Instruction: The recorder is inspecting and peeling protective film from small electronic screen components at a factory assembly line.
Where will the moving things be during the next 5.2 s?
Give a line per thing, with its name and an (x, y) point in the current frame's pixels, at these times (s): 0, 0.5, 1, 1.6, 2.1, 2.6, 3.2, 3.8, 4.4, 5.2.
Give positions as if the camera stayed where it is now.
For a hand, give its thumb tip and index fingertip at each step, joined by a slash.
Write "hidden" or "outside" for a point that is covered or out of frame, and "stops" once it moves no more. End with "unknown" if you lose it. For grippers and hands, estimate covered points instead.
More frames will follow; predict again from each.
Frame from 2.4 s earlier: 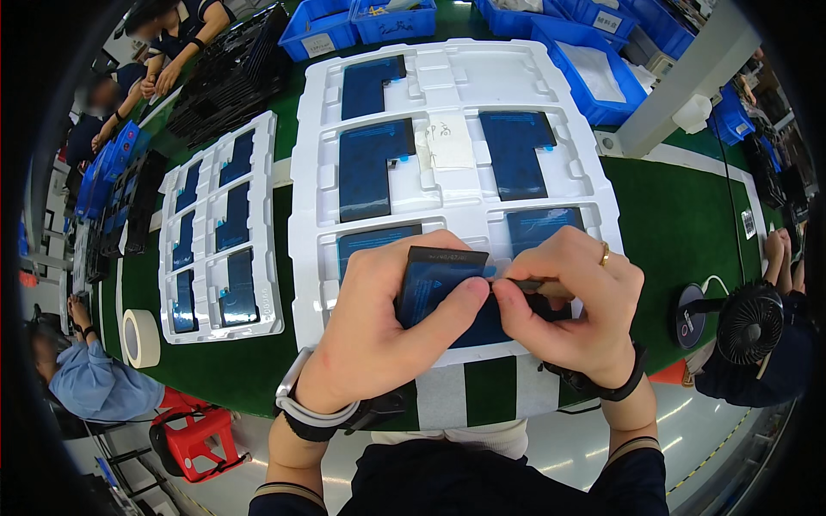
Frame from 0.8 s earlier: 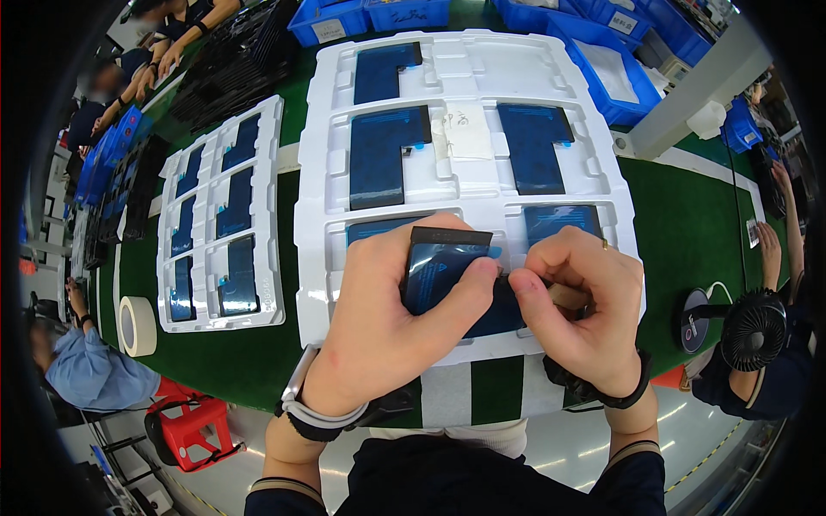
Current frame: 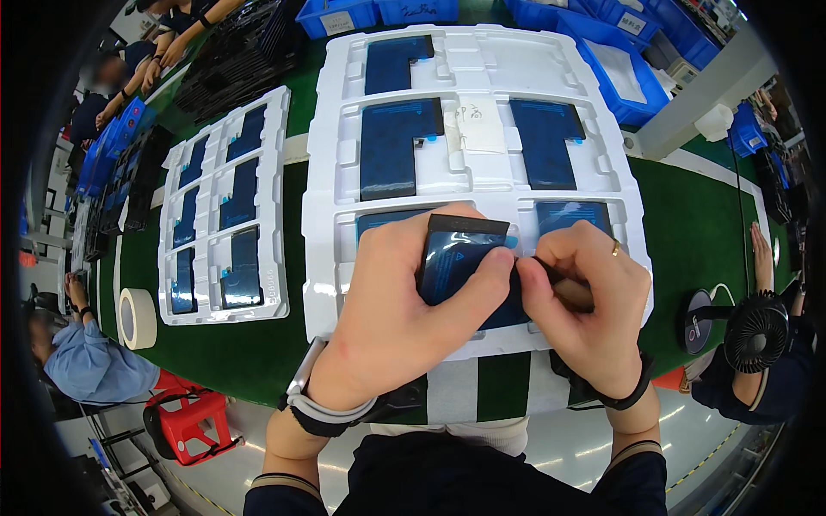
blue-filmed L-shaped component: (475, 275) (475, 274) (479, 275) (477, 274) (477, 273) (482, 278) (490, 285) (487, 293) (488, 287) (513, 278)
small flat pry tool: (568, 290) (569, 290) (581, 297) (562, 289) (561, 287) (587, 288) (608, 338) (621, 380) (564, 366) hidden
left hand: (505, 254)/(484, 248) (502, 258)/(483, 247) (502, 256)/(486, 244) (500, 257)/(482, 254) (504, 250)/(485, 256) (509, 259)/(489, 256) (509, 263)/(496, 253) (498, 235)/(493, 223) (495, 228)/(497, 223) (524, 254)/(505, 187)
right hand: (519, 268)/(541, 262) (519, 268)/(541, 261) (523, 274)/(545, 268) (518, 266)/(538, 261) (521, 263)/(538, 259) (537, 263)/(555, 261) (561, 275)/(589, 273) (591, 371)/(604, 369) (560, 356)/(575, 363) (579, 282)/(585, 277)

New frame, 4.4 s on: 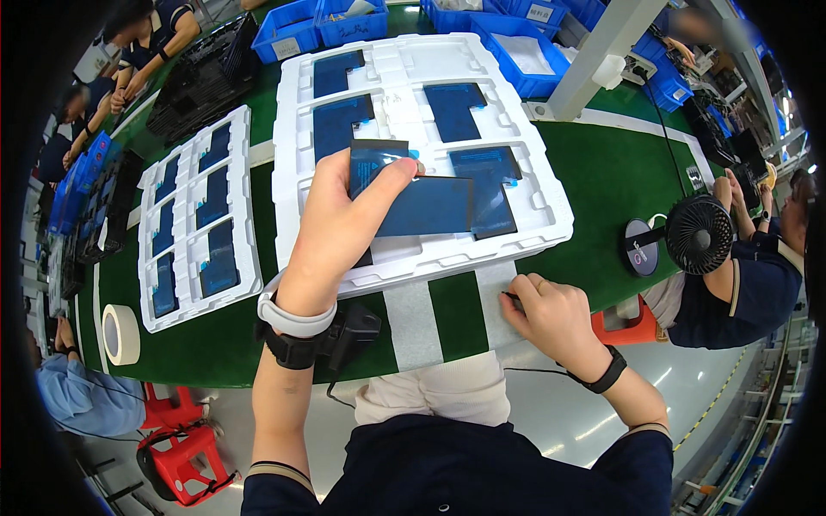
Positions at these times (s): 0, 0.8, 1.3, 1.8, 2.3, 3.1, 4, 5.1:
blue-filmed L-shaped component: (410, 196) (424, 179) (448, 49) (428, 59) (425, 60) (434, 57) stops
blue-filmed L-shaped component: (338, 125) (338, 125) (338, 125) (338, 125) (338, 125) (338, 125) (328, 96) (336, 126)
small flat pry tool: (516, 303) hidden hidden (452, 76) (451, 68) (388, 124) (388, 55) hidden
left hand: (411, 162)/(417, 165) (433, 171)/(416, 136) (431, 177)/(432, 162) (452, 198)/(450, 191) (451, 197)/(450, 193) (470, 228)/(459, 231) (467, 225)/(456, 228) (463, 223)/(451, 223)
right hand: (510, 295)/(525, 298) (484, 189)/(492, 190) (471, 43)/(478, 47) (447, 84)/(447, 73) (438, 78)/(443, 69) (402, 126)/(380, 117) (358, 80)/(378, 84) (347, 98)/(363, 87)

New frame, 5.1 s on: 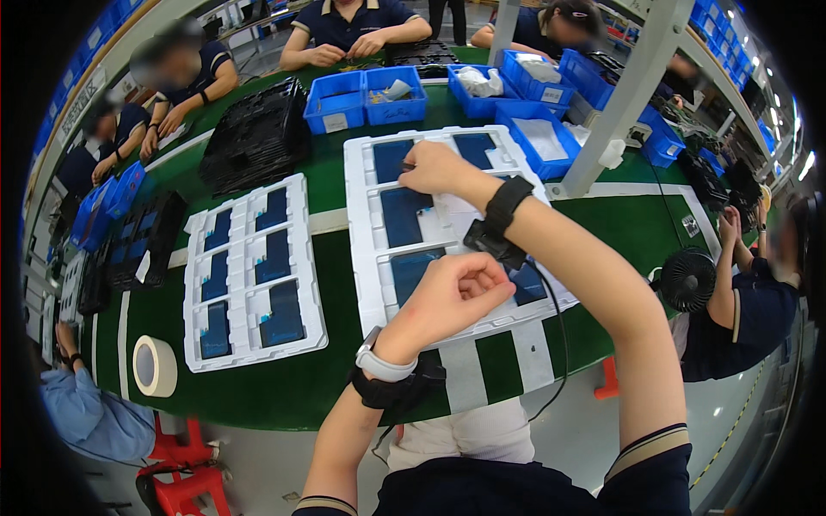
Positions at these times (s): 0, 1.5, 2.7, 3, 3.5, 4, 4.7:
blue-filmed L-shaped component: (391, 160) (488, 248) (477, 260) stops
small flat pry tool: hidden (535, 207) (517, 254) (517, 258) (526, 261) stops
left hand: (508, 291)/(498, 292) (453, 228)/(460, 220) (483, 261)/(478, 256) (482, 260)/(477, 254) (487, 268)/(477, 256) stops
right hand: (401, 181)/(412, 172) (513, 237)/(532, 222) (498, 249)/(496, 239) (499, 254)/(493, 244) (507, 257)/(497, 245) stops

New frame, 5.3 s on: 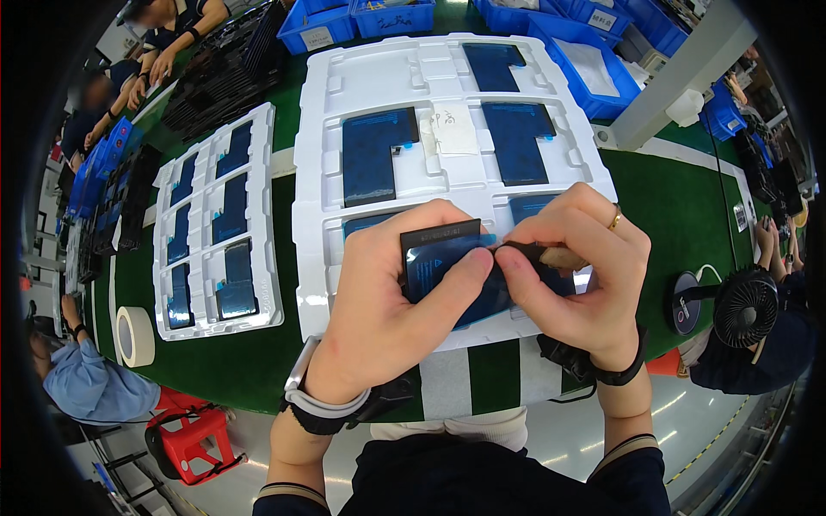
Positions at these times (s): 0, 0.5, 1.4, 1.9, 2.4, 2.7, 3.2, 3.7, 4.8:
blue-filmed L-shaped component: (460, 276) (463, 301) (448, 274) (447, 272) (459, 285) (456, 273) (449, 269) stops
small flat pry tool: (547, 255) (546, 259) (544, 266) (543, 266) (536, 278) (541, 271) (550, 261) (536, 263) (538, 263)
left hand: (484, 258)/(474, 249) (490, 290)/(487, 278) (474, 252)/(463, 251) (475, 250)/(462, 250) (480, 267)/(470, 265) (479, 252)/(473, 250) (475, 242)/(477, 235) (472, 243)/(468, 241) (465, 237)/(460, 247)
right hand: (509, 256)/(521, 241) (515, 284)/(527, 290) (504, 254)/(516, 242) (502, 255)/(514, 243) (503, 269)/(514, 259) (508, 295)/(521, 286) (510, 250)/(513, 245) (493, 249)/(511, 243) (491, 251)/(508, 249)

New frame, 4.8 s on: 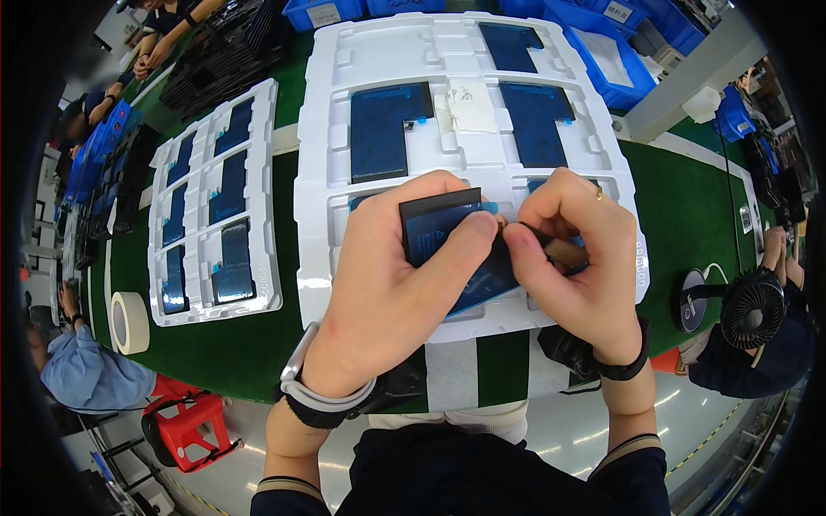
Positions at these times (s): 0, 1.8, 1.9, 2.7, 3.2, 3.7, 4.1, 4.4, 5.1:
blue-filmed L-shaped component: (462, 255) (468, 256) (468, 256) (466, 256) (464, 251) (469, 243) (468, 238) (476, 236) (439, 39)
small flat pry tool: (560, 250) (558, 245) (559, 245) (573, 249) (583, 313) (586, 349) (565, 349) hidden hidden
left hand: (486, 218)/(478, 230) (489, 224)/(477, 236) (488, 224)/(476, 237) (487, 218)/(482, 229) (456, 175)/(477, 200) (464, 175)/(476, 200) (462, 170)/(474, 188) (480, 214)/(493, 191) (404, 150)/(367, 95)
right hand: (511, 236)/(530, 233) (520, 221)/(532, 226) (520, 221)/(532, 226) (531, 222)/(540, 230) (613, 224)/(610, 229) (569, 343)/(582, 342) (561, 340)/(577, 337) (595, 346)/(620, 339) (460, 40)/(483, 60)

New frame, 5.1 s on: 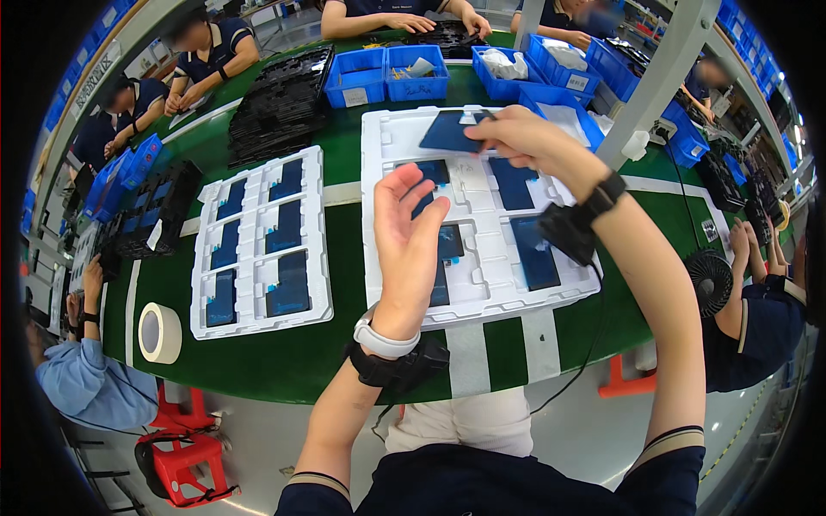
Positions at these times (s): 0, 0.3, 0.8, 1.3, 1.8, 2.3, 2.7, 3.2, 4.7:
blue-filmed L-shaped component: (495, 130) (495, 130) (495, 130) (495, 130) (495, 130) (495, 130) (497, 122) (491, 88) (304, 202)
blue-filmed L-shaped component: (452, 132) (412, 127) (411, 135) (412, 134) (412, 134) (412, 134) (410, 133) (403, 127) hidden
blue-filmed L-shaped component: (430, 178) (430, 178) (430, 178) (430, 178) (430, 178) (430, 178) (415, 184) (407, 184) hidden
white plastic tray with paper label: (472, 199) (472, 199) (472, 199) (472, 199) (472, 199) (472, 199) (472, 187) (468, 179) (286, 310)
white plastic tray of components: (256, 236) (256, 236) (256, 236) (256, 236) (256, 236) (256, 236) (250, 234) (245, 223) (198, 251)
small flat pry tool: hidden hidden (421, 158) (480, 138) (603, 244) (603, 238) (630, 219) (645, 217) (355, 325)
left hand: (441, 198)/(417, 167) (439, 195)/(437, 180) (447, 197)/(450, 194) (454, 199)/(458, 197) (247, 273)/(243, 272) (202, 307)/(191, 313) (185, 297)/(189, 295) (166, 295)/(173, 282) (133, 341)/(137, 328)
right hand: (464, 132)/(478, 144) (414, 135)/(423, 145) (411, 172)/(402, 147) (468, 162)/(468, 139) (587, 253)/(595, 238) (586, 244)/(599, 241) (603, 220)/(602, 224) (613, 220)/(596, 203) (335, 340)/(346, 328)

